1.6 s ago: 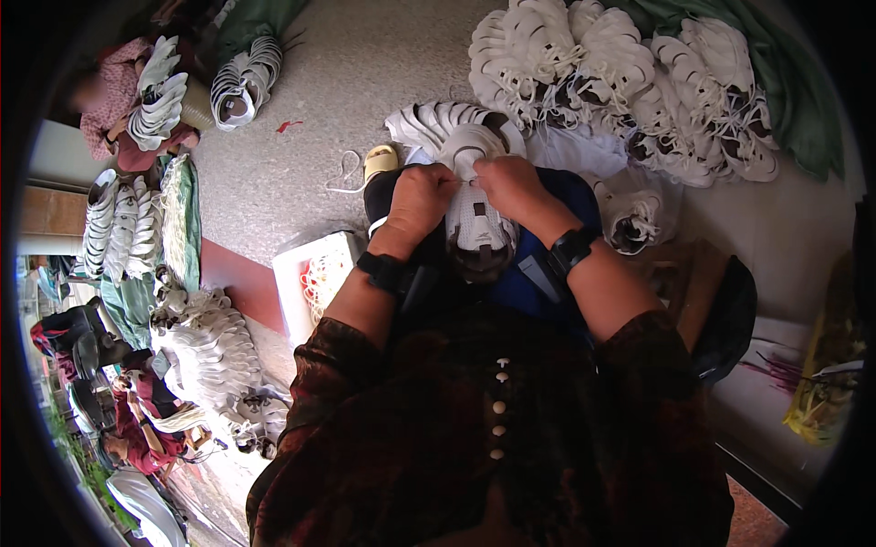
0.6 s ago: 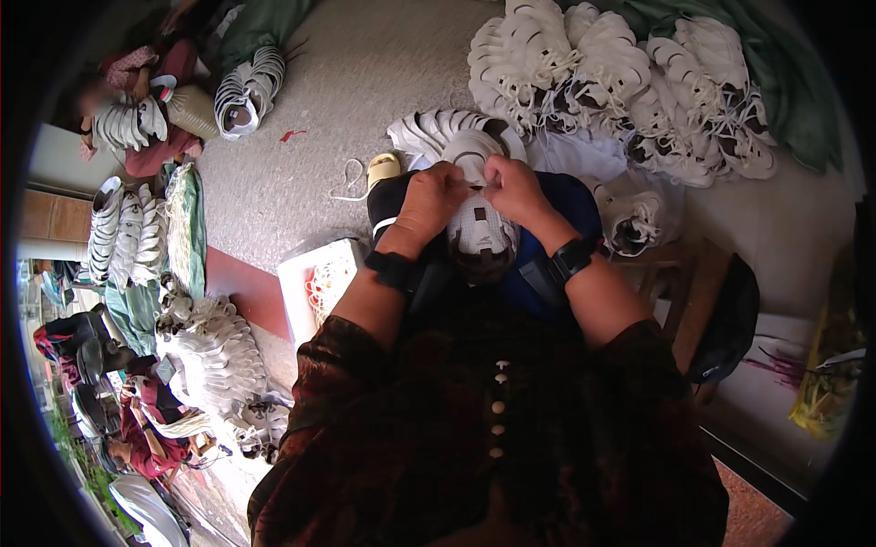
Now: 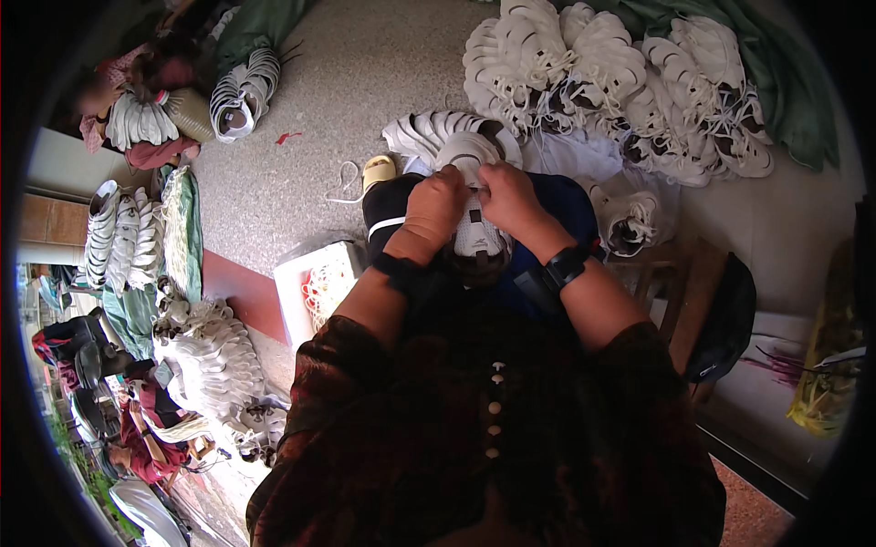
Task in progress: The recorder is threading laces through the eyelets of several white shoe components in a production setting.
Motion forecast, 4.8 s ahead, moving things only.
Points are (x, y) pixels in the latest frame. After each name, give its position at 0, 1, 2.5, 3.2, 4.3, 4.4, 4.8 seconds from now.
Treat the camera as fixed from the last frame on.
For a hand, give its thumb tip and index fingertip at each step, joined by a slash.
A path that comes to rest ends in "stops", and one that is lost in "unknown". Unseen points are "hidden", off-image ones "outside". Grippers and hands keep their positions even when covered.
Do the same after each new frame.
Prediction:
left hand: (466, 189)/(460, 191) (431, 196)/(436, 184) (334, 218)/(336, 208) (228, 356)/(228, 360) (348, 292)/(350, 299) (349, 288)/(350, 295) (435, 215)/(435, 217)
right hand: (485, 190)/(486, 183) (503, 186)/(494, 183) (690, 154)/(687, 150) (684, 186)/(689, 191) (485, 183)/(482, 179) (481, 178)/(483, 175) (484, 211)/(483, 202)

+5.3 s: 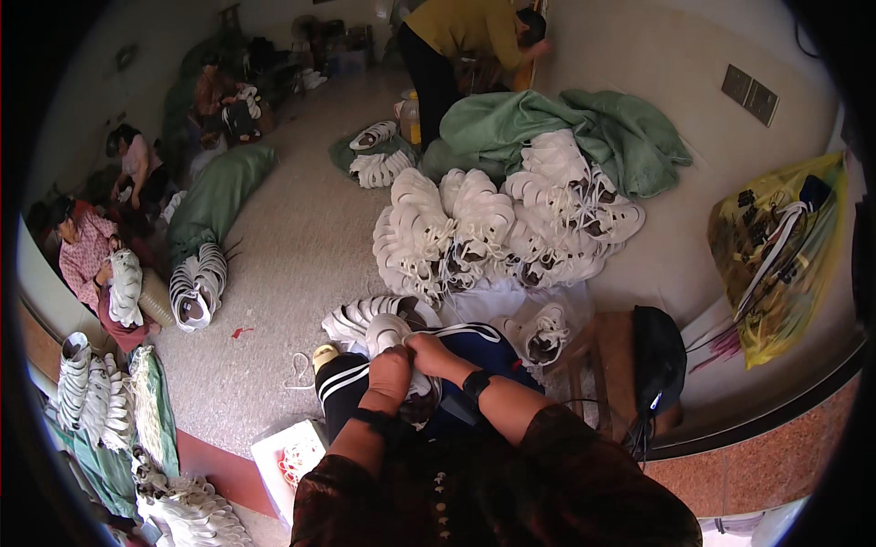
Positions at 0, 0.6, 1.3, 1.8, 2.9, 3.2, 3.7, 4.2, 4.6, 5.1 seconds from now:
white shoelace: (418, 334) (415, 340) (382, 357) (376, 351) (400, 349) (389, 352) (396, 349) (399, 355) stops
left hand: (406, 354)/(402, 356) (406, 363)/(403, 364) (348, 378)/(351, 372) (294, 410)/(299, 409) (384, 354)/(381, 351) (384, 353)/(380, 351) (389, 355)/(386, 349) (391, 361)/(387, 363) (386, 363)/(384, 359) (387, 367)/(386, 369)
right hand: (413, 353)/(409, 352) (412, 354)/(414, 353) (399, 358)/(401, 359) (405, 356)/(396, 346) (423, 335)/(420, 331) (404, 358)/(395, 354) (404, 356)/(393, 347) (404, 352)/(399, 352) (399, 362)/(396, 359) (408, 364)/(404, 367)

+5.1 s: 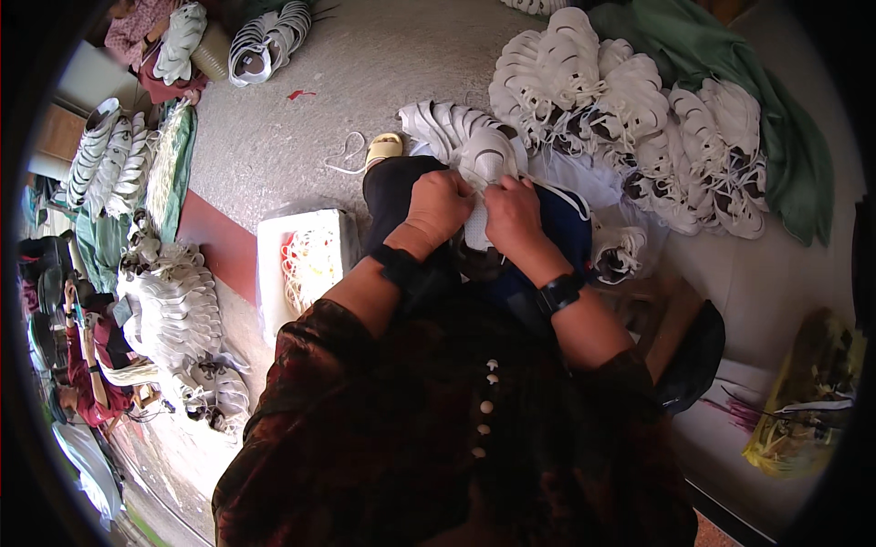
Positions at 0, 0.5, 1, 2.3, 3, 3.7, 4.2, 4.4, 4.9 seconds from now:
white shoelace: (482, 189) (509, 178) (521, 196) (532, 254) (563, 246) (507, 275) (500, 268) stops
left hand: (467, 195)/(464, 195) (493, 248)/(503, 239) (534, 326)/(536, 320) (527, 243)/(531, 233) (535, 266)/(540, 238) (507, 282)/(501, 278) (508, 277)/(506, 280) (508, 275)/(508, 277) (507, 279)/(501, 279)
right hand: (494, 204)/(489, 204) (582, 162)/(575, 166) (558, 188)/(555, 179) (540, 254)/(533, 273) (670, 228)/(653, 252) (540, 190)/(537, 185) (504, 187)/(504, 182) (512, 185)/(510, 178) (490, 166)/(489, 159)

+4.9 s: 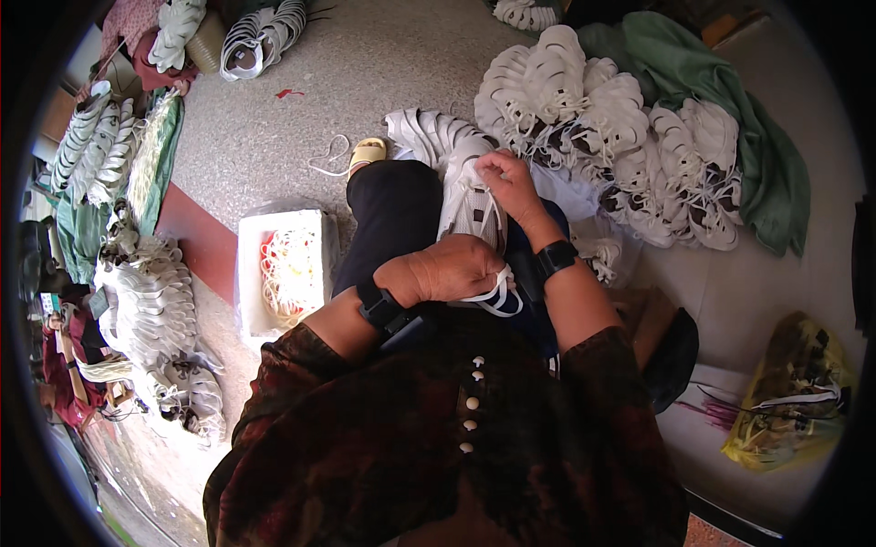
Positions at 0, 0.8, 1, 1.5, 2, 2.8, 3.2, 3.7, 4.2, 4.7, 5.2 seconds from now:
white shoelace: (490, 267) (487, 251) (485, 248) (481, 195) (477, 200) (479, 185) (477, 192) (481, 186) (476, 192) stops
left hand: (493, 280)/(487, 281) (519, 317)/(509, 313) (529, 318)/(512, 315) (224, 205)/(235, 233) (411, 193)/(399, 175) (468, 178)/(457, 168) (443, 206)/(438, 204) (450, 176)/(443, 177) (315, 198)/(317, 197) (191, 281)/(187, 280) (363, 224)/(364, 227)
right hand: (480, 172)/(479, 166) (490, 195)/(486, 184) (478, 213)/(470, 197) (635, 199)/(624, 205) (515, 220)/(526, 203) (504, 187)/(500, 185) (507, 200)/(509, 201) (508, 199)/(502, 196) (594, 231)/(589, 228) (702, 312)/(700, 313) (548, 245)/(555, 251)

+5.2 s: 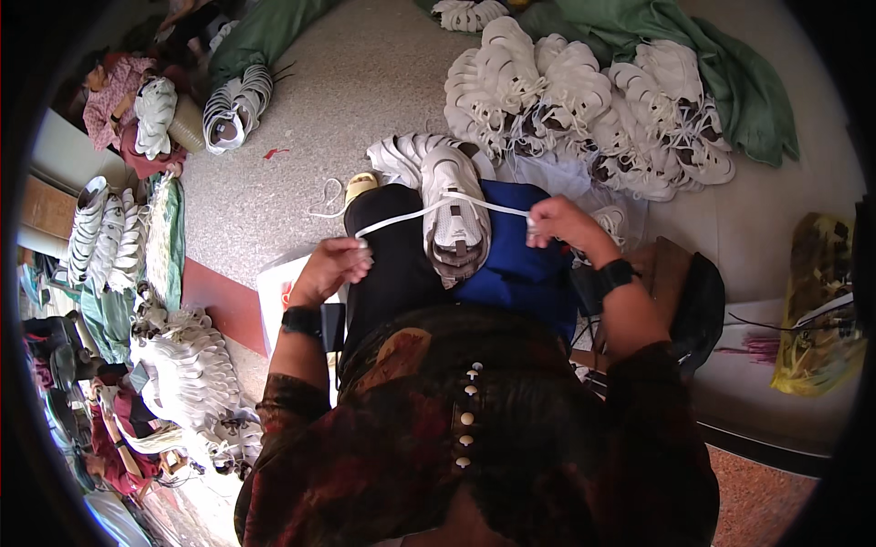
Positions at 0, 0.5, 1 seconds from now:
left hand: (358, 251)/(360, 254) (434, 208)/(432, 208) (447, 209)/(446, 214)
right hand: (536, 226)/(544, 230) (476, 192)/(481, 194) (468, 194)/(472, 195)

